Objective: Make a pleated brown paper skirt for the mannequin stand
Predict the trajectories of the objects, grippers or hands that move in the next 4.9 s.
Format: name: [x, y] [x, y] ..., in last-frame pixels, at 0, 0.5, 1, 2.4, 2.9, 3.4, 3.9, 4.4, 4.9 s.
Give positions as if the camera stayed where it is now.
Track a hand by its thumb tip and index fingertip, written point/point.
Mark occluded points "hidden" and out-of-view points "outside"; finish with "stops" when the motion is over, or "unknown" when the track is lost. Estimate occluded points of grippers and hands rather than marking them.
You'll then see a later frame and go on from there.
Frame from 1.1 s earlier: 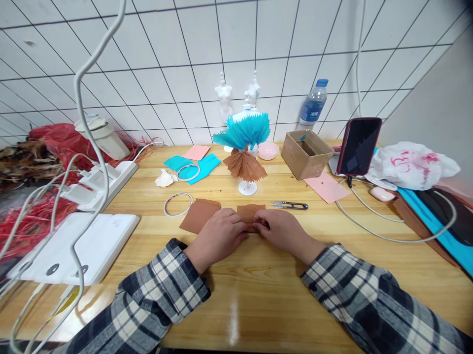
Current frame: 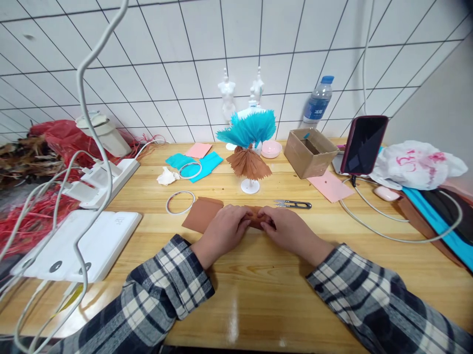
brown pleated paper: [253, 217] [252, 216] [254, 219] [255, 223] [253, 216] [251, 219] [254, 222] [241, 207] [250, 210]

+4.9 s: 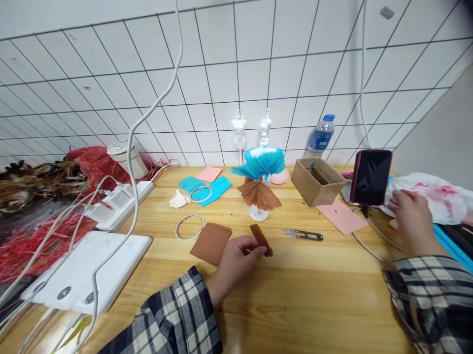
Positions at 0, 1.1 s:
right hand: [390, 190]/[388, 188] [358, 201]/[355, 194]

